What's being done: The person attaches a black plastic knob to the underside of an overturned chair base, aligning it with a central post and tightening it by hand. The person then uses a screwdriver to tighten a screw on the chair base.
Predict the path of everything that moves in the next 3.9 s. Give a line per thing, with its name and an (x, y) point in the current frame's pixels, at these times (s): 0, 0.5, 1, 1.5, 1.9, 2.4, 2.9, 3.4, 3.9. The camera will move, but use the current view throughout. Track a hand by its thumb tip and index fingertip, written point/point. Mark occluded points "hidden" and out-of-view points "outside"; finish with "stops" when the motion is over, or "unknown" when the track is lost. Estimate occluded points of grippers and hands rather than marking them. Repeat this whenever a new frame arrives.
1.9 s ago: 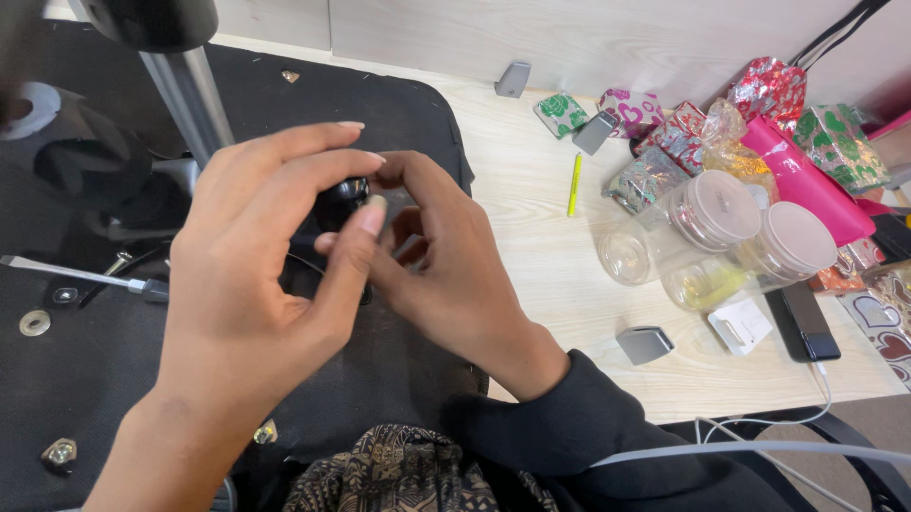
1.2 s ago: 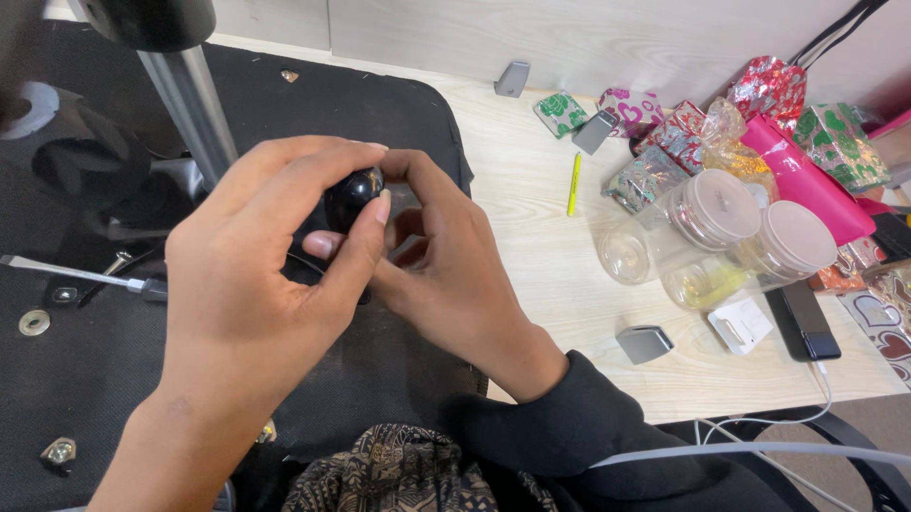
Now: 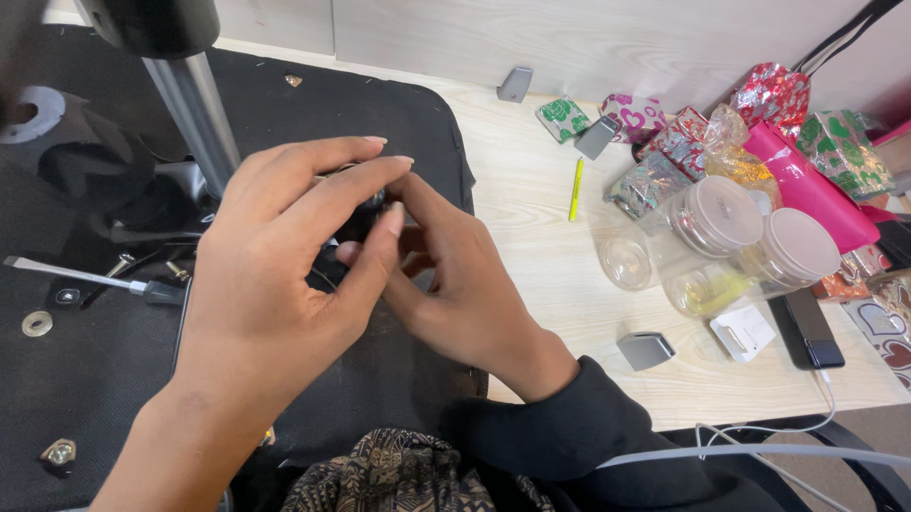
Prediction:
screwdriver with glossy black rounded handle: (364, 216) (374, 211) (358, 194) (359, 206) (353, 195) (369, 219) (370, 200) (361, 211) (365, 205)
left hand: (395, 221)/(394, 167) (407, 227)/(394, 153) (375, 202)/(378, 150) (398, 207)/(394, 147) (389, 195)/(374, 133) (417, 244)/(398, 169) (365, 221)/(392, 164) (416, 241)/(386, 163) (397, 222)/(389, 168)
right hand: (357, 250)/(360, 170) (344, 248)/(383, 189) (374, 238)/(364, 173) (359, 256)/(371, 167) (356, 245)/(366, 182) (354, 260)/(357, 191) (352, 246)/(361, 183) (360, 251)/(377, 195) (356, 244)/(376, 184)

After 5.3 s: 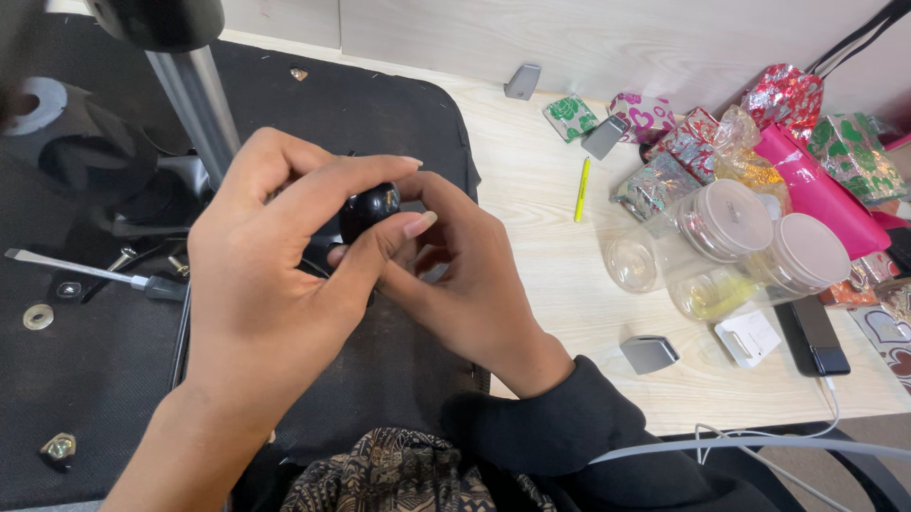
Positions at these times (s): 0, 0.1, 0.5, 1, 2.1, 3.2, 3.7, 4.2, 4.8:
screwdriver with glossy black rounded handle: (369, 210) (362, 208) (371, 219) (373, 207) (371, 212) (361, 214) (343, 185) (350, 192) (355, 190)
left hand: (414, 223)/(402, 168) (406, 213)/(395, 169) (396, 237)/(418, 182) (420, 223)/(375, 169) (418, 233)/(406, 174) (408, 239)/(392, 154) (381, 200)/(361, 129) (400, 212)/(360, 147) (403, 193)/(371, 144)
right hand: (365, 252)/(381, 211) (365, 250)/(372, 203) (361, 251)/(370, 198) (357, 254)/(368, 207) (350, 251)/(380, 201) (359, 254)/(366, 192) (348, 252)/(359, 169) (361, 241)/(368, 179) (349, 244)/(358, 183)

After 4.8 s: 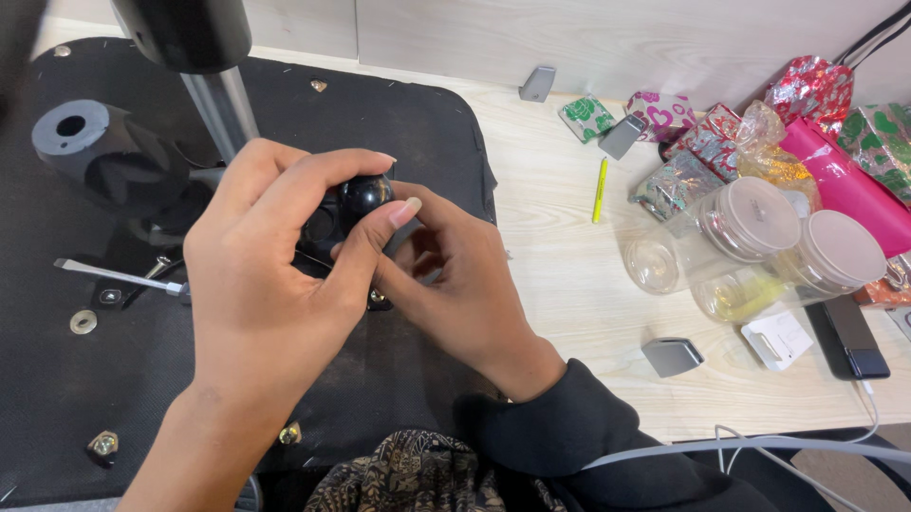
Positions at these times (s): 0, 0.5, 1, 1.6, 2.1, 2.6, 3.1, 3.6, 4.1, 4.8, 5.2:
screwdriver with glossy black rounded handle: (364, 199) (365, 199) (375, 201) (361, 199) (379, 196) (372, 193) (373, 203) (372, 196) (385, 197) (374, 198) (378, 187)
left hand: (409, 201)/(378, 156) (401, 212)/(379, 166) (400, 212)/(403, 161) (411, 220)/(374, 157) (417, 211)/(393, 139) (393, 207)/(381, 154) (423, 219)/(379, 157) (411, 211)/(384, 153) (402, 213)/(411, 146) (417, 212)/(392, 152) (403, 204)/(395, 137)
right hand: (361, 250)/(368, 192) (364, 252)/(365, 192) (366, 252)/(366, 207) (375, 246)/(373, 193) (374, 249)/(376, 175) (380, 243)/(380, 179) (390, 243)/(381, 195) (380, 248)/(382, 183) (381, 244)/(389, 183) (370, 246)/(381, 180) (385, 241)/(393, 160)

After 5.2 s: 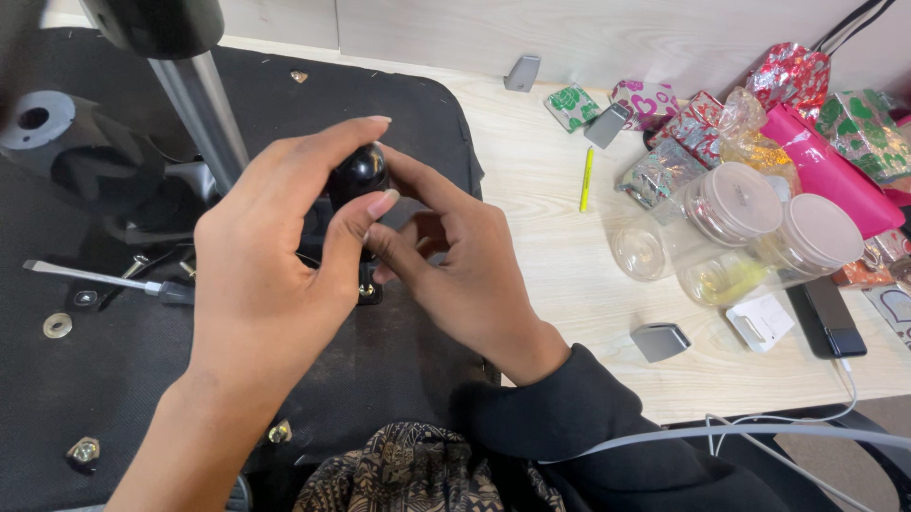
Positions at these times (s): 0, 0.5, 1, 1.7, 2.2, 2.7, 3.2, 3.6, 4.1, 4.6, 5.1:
left hand: (385, 193)/(374, 123) (400, 209)/(365, 143) (350, 201)/(365, 145) (382, 213)/(389, 123) (393, 205)/(377, 139) (406, 224)/(372, 134) (376, 194)/(354, 123) (391, 218)/(372, 158) (373, 215)/(355, 134) (363, 217)/(364, 154) (418, 226)/(393, 138)
right hand: (369, 233)/(375, 148) (367, 237)/(381, 200) (354, 233)/(365, 175) (367, 240)/(378, 183) (361, 243)/(369, 197) (366, 227)/(359, 191) (352, 237)/(361, 185) (351, 233)/(357, 183) (343, 243)/(355, 187) (356, 252)/(350, 199) (362, 232)/(365, 197)

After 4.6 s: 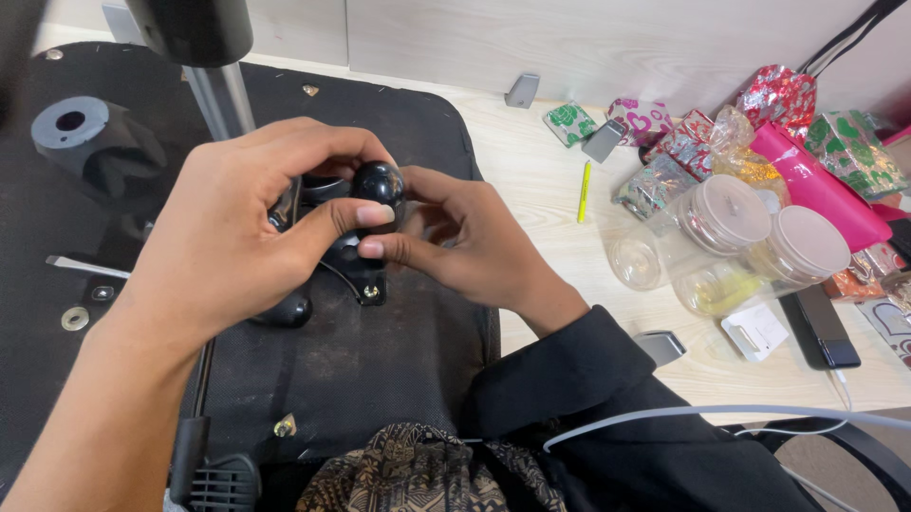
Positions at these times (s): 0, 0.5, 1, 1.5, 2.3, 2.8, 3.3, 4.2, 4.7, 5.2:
screwdriver with glossy black rounded handle: (377, 193) (380, 192) (362, 190) (358, 185) (358, 186) (349, 188) (364, 200) (357, 209) (364, 197) (374, 203)
left hand: (377, 216)/(378, 158) (429, 223)/(407, 143) (374, 201)/(374, 129) (401, 202)/(372, 136) (381, 201)/(364, 126) (393, 205)/(358, 138) (393, 220)/(381, 159) (415, 220)/(383, 156) (402, 218)/(373, 162) (391, 223)/(403, 160)
right hand: (368, 251)/(362, 202) (374, 233)/(377, 200) (371, 239)/(373, 186) (373, 236)/(378, 187) (364, 241)/(365, 170) (363, 240)/(368, 191) (363, 244)/(358, 201) (370, 247)/(383, 200) (360, 245)/(353, 194) (370, 254)/(377, 205)

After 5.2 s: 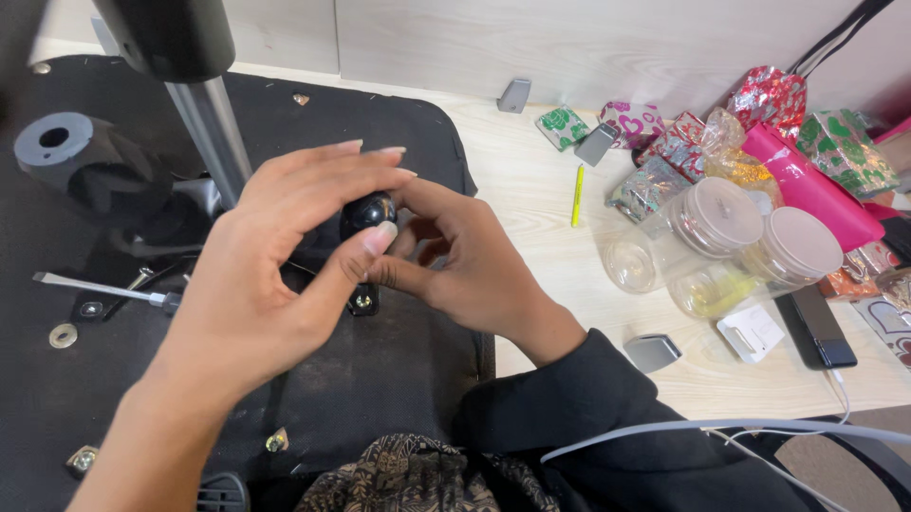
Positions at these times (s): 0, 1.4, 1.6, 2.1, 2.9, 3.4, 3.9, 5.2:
screwdriver with glossy black rounded handle: (367, 219) (343, 194) (342, 199) (339, 196) (342, 202) (348, 205) (326, 193) (336, 190)
left hand: (384, 240)/(395, 177) (371, 208)/(345, 137) (371, 221)/(361, 155) (368, 211)/(347, 150) (370, 225)/(355, 166) (361, 211)/(363, 160) (358, 206)/(332, 156) (379, 206)/(325, 168)
right hand: (363, 269)/(371, 219) (358, 237)/(344, 179) (359, 237)/(349, 191) (363, 250)/(354, 188) (348, 261)/(352, 199) (354, 252)/(349, 193) (340, 253)/(337, 181) (350, 242)/(351, 178)

